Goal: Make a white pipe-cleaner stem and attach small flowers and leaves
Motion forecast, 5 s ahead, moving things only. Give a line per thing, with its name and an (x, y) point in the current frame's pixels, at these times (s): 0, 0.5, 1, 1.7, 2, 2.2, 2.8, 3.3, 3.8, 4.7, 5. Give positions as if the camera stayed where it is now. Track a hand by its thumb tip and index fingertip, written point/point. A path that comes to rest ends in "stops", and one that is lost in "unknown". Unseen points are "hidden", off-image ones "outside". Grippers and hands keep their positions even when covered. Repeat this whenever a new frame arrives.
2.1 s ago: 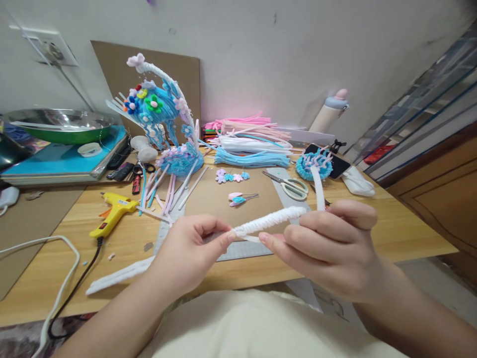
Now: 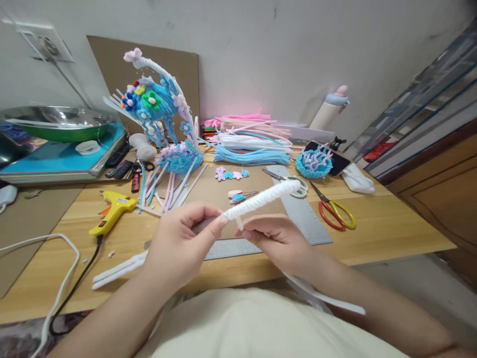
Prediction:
white pipe-cleaner stem: (226, 216) (224, 209) (243, 243) (222, 208) (226, 214) (237, 229) (225, 215) (237, 232) (243, 247) (226, 215) (230, 224)
left hand: (228, 221)/(228, 228) (225, 212)/(224, 218) (229, 245)/(232, 247) (219, 215)/(218, 218) (223, 220)/(221, 225) (227, 233)/(227, 236) (222, 221)/(222, 224) (226, 233)/(226, 238) (231, 249)/(235, 251) (223, 219)/(222, 233) (221, 226)/(223, 236)
right hand: (243, 235)/(237, 243) (250, 229)/(246, 237) unknown

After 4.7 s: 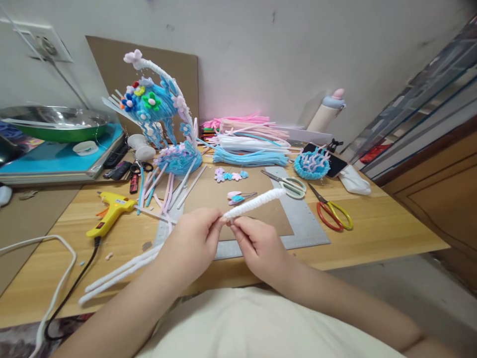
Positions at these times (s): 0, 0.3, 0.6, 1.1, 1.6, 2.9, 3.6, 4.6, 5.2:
white pipe-cleaner stem: (226, 216) (230, 225) (237, 239) (224, 220) (238, 242) (207, 196) (206, 197) (199, 199) (200, 199)
small blue flower: (244, 174) (244, 174) (244, 174) (244, 174) (244, 174) (244, 174) (244, 174) (245, 175) (254, 164)
left hand: (223, 220)/(222, 233) (221, 227)/(223, 237) (224, 242)/(227, 253) (220, 222)/(217, 231) (231, 241)/(227, 249) (222, 185)/(217, 184) (215, 192)/(212, 196) (207, 195)/(205, 196) (208, 195)/(206, 196)
right hand: (236, 230)/(232, 238) (244, 235)/(247, 243) (243, 231)/(244, 235) (234, 241)/(235, 251) (243, 232)/(245, 236) (236, 187)/(236, 196) (252, 184)/(248, 187) (246, 167)/(242, 167) (260, 163)/(258, 166)

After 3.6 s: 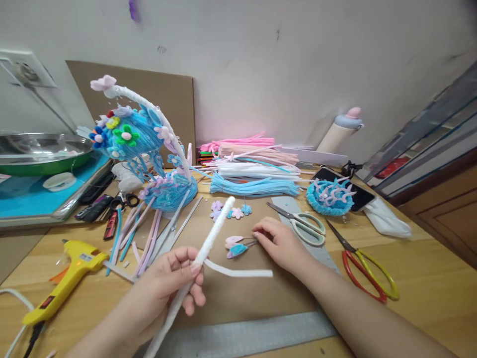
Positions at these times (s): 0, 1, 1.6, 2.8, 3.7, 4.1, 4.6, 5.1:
white pipe-cleaner stem: (192, 273) (187, 262) (187, 264) (200, 265) (188, 265) (189, 262) stops
small blue flower: (247, 210) (249, 212) (260, 198) (225, 223) (253, 200) (253, 209) (250, 211) (246, 214)
small pale lilac flower: (215, 214) (215, 214) (215, 214) (215, 214) (215, 214) (215, 214) (215, 215) (229, 188)
left hand: (206, 266)/(202, 269) (197, 257)/(195, 255) (198, 258)/(197, 257) (214, 249)/(213, 247) (204, 249)/(204, 245) (202, 248)/(203, 245) (199, 247)/(200, 244) (196, 246)/(197, 242)
right hand: (258, 232)/(254, 234) (250, 203)/(245, 203) (267, 199)/(265, 202) (211, 249)/(212, 246) (244, 212)/(244, 210) (257, 215)/(258, 215) (219, 213)/(220, 216) (232, 195)/(231, 196)

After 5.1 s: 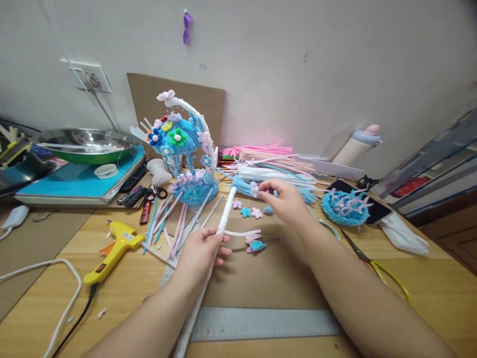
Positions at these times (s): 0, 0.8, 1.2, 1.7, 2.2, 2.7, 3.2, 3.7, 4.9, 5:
small pale lilac flower: (254, 188) (247, 221) (247, 221) (247, 221) (247, 221) (247, 221) (247, 221) (247, 221) hidden hidden
small purple flower: (237, 205) (236, 205) (242, 209) (242, 233) (234, 241) (222, 252) (217, 260) (219, 259) (239, 224) (238, 224)
left hand: (225, 234)/(225, 232) (224, 234)/(224, 232) (224, 233)/(224, 232) (236, 237)/(234, 234) (235, 239)/(234, 237) (232, 234)/(228, 238) (228, 231)/(223, 235) (223, 230)/(222, 230) (237, 242)/(234, 236) (237, 240)/(234, 235)
right hand: (259, 193)/(256, 195) (239, 201)/(238, 204) (246, 208)/(244, 208) (240, 241)/(240, 239) (236, 247)/(236, 244) (226, 257)/(226, 258) (223, 263)/(222, 267) (221, 268)/(226, 272) (240, 228)/(247, 236) (241, 228)/(248, 237)

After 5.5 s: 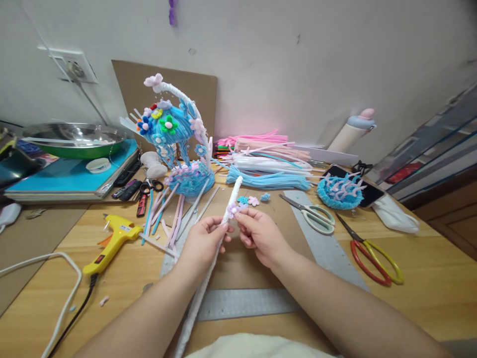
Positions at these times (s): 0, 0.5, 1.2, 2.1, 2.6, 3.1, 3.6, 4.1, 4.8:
white pipe-cleaner stem: (221, 231) (215, 235) (226, 233) (224, 239) stops
small purple flower: (233, 210) (228, 208) (240, 216) (235, 217) (236, 217) (236, 216) (238, 211) (236, 214) (231, 220)
left hand: (234, 224)/(231, 222) (228, 221)/(226, 219) (239, 227)/(235, 228) (236, 227)/(233, 229) (236, 225)/(233, 229) (236, 224)/(233, 229) (233, 225)/(232, 227) (233, 225)/(232, 227) (234, 225)/(230, 232)
right hand: (234, 213)/(238, 220) (239, 217)/(236, 215) (238, 219)/(237, 220) (235, 220)/(235, 217) (235, 219)/(237, 219) (236, 219)/(238, 218) (237, 217)/(239, 217) (235, 217)/(237, 218) (232, 223)/(231, 221)

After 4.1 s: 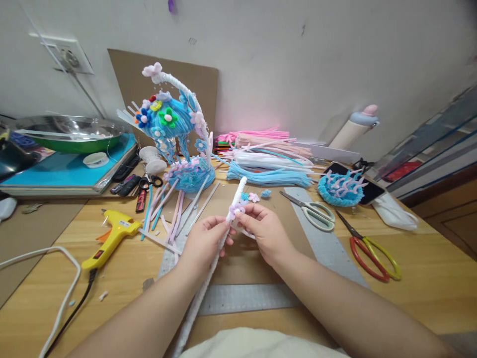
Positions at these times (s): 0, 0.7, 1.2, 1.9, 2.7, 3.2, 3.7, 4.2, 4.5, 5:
white pipe-cleaner stem: (224, 235) (224, 234) (221, 231) (247, 244) (229, 250) (232, 235) (248, 251) (242, 242) (229, 234) (234, 235)
small purple flower: (237, 210) (232, 216) (228, 210) (262, 246) (245, 223) (248, 225) (269, 251) (263, 237) (241, 213) (247, 216)
left hand: (234, 221)/(233, 223) (235, 221)/(231, 228) (231, 216)/(227, 221) (251, 251)/(252, 257) (244, 233)/(237, 237) (241, 232)/(241, 235) (247, 255)/(253, 263) (253, 246)/(252, 250) (240, 225)/(235, 232) (248, 233)/(244, 231)
right hand: (236, 213)/(238, 214) (233, 219)/(232, 217) (239, 227)/(237, 227) (250, 219)/(261, 232) (252, 239)/(256, 247) (247, 261)/(245, 257) unknown

